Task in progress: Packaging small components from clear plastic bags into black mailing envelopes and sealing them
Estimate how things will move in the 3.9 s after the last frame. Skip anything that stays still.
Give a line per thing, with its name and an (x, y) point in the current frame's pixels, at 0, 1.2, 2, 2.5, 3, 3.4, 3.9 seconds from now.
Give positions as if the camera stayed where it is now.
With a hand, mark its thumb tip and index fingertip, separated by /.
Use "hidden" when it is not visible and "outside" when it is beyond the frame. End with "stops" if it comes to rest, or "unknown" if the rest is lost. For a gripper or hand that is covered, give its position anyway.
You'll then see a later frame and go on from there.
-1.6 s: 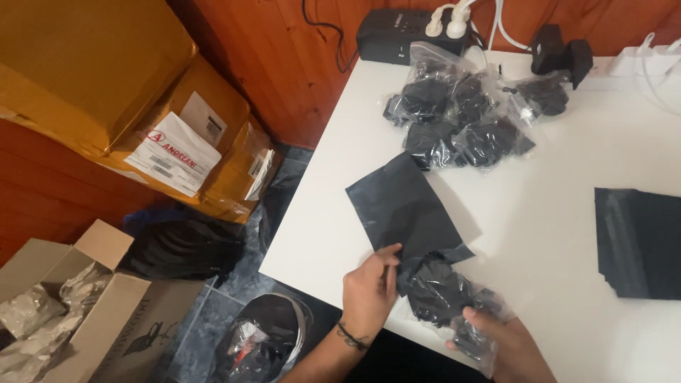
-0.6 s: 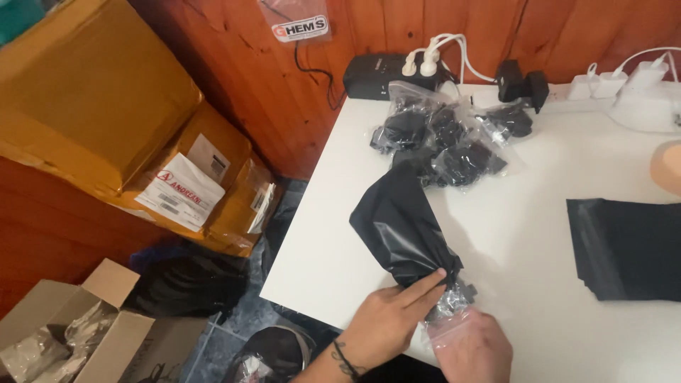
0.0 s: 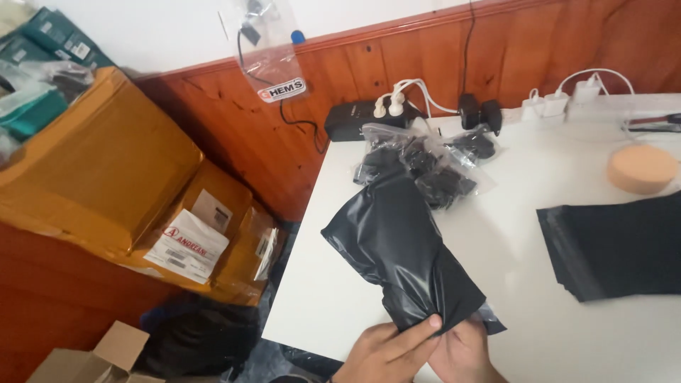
black mailing envelope: (404, 255) (447, 316) (431, 307) (445, 296) (439, 287) (442, 289) (442, 294)
round orange disc: hidden (670, 152) (645, 160) (632, 167) (530, 337) (490, 345) (480, 339)
left hand: (415, 346)/(436, 337) (416, 309)/(412, 283) (369, 297)/(372, 302) (464, 341)/(444, 304) (455, 340)/(459, 323) (457, 330)/(467, 320) (455, 351)/(474, 324)

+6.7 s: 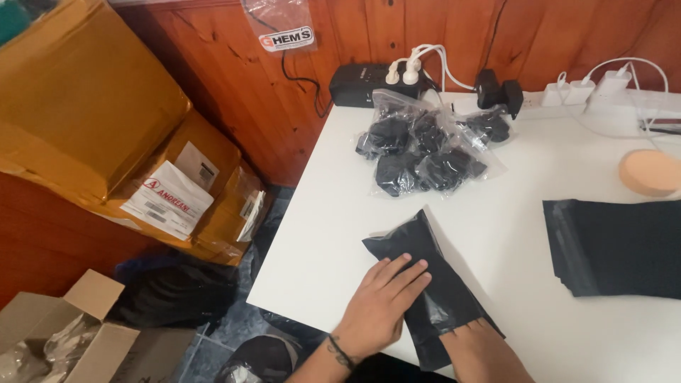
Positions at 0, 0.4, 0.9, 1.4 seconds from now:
black mailing envelope: (431, 287) (428, 266) (419, 259) (421, 257)
left hand: (397, 303)/(429, 279) (393, 282)/(423, 260) (409, 328)/(383, 279) (404, 330)/(391, 287)
right hand: (426, 373)/(434, 329) (472, 327)/(460, 309) (413, 317)/(405, 309) (413, 323)/(409, 312)

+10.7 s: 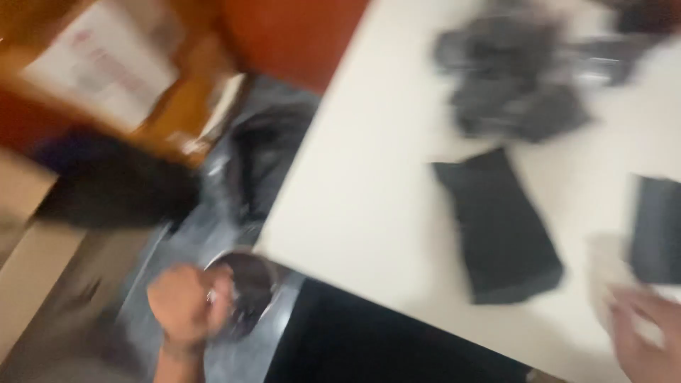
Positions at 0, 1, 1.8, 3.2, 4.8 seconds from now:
black mailing envelope: (498, 229) (486, 226) (477, 240) (467, 218) (472, 212)
left hand: (228, 281)/(224, 270) (510, 293)/(519, 284) (487, 314)/(496, 296) (450, 225)/(435, 249) (459, 230)/(476, 236)
right hand: (620, 296)/(621, 281) (566, 256)/(558, 260) (548, 286)/(541, 293) (532, 228)/(531, 246) (493, 253)/(517, 201)

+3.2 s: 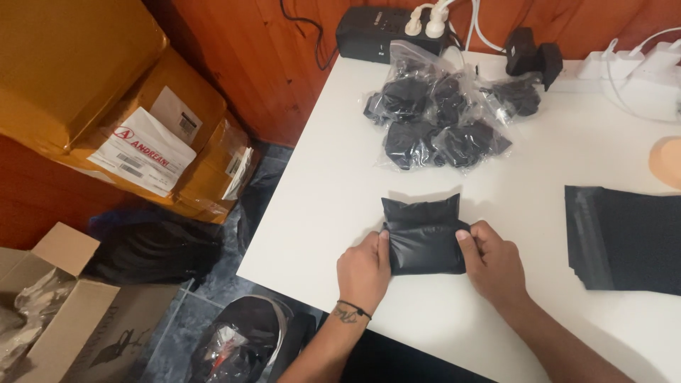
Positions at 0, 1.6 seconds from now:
left hand: (385, 235)/(378, 260) (383, 236)/(407, 242)
right hand: (464, 234)/(468, 252) (432, 260)/(435, 209)

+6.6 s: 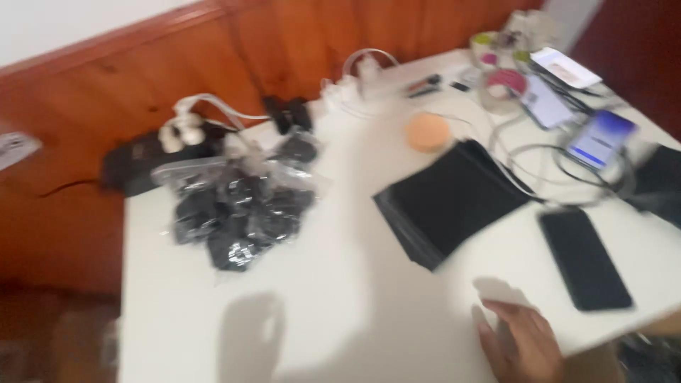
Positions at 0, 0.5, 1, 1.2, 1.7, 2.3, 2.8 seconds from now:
clear bag of black components: (282, 216) (282, 216) (316, 212) (330, 257) (229, 330) (207, 330) (187, 349)
black mailing envelope: (449, 200) (449, 200) (449, 200) (449, 200) (449, 200) (447, 198) (322, 340)
left hand: outside/(255, 372) (318, 256)/(263, 216) (322, 234)/(298, 201) (333, 288)/(312, 249) (229, 361)/(191, 343) (206, 377)/(180, 361) outside
right hand: (484, 322)/(485, 304) (467, 308)/(472, 285) (477, 311)/(476, 289) (480, 323)/(482, 304) (420, 227)/(428, 205) (432, 215)/(437, 218) (368, 376)/(356, 370)

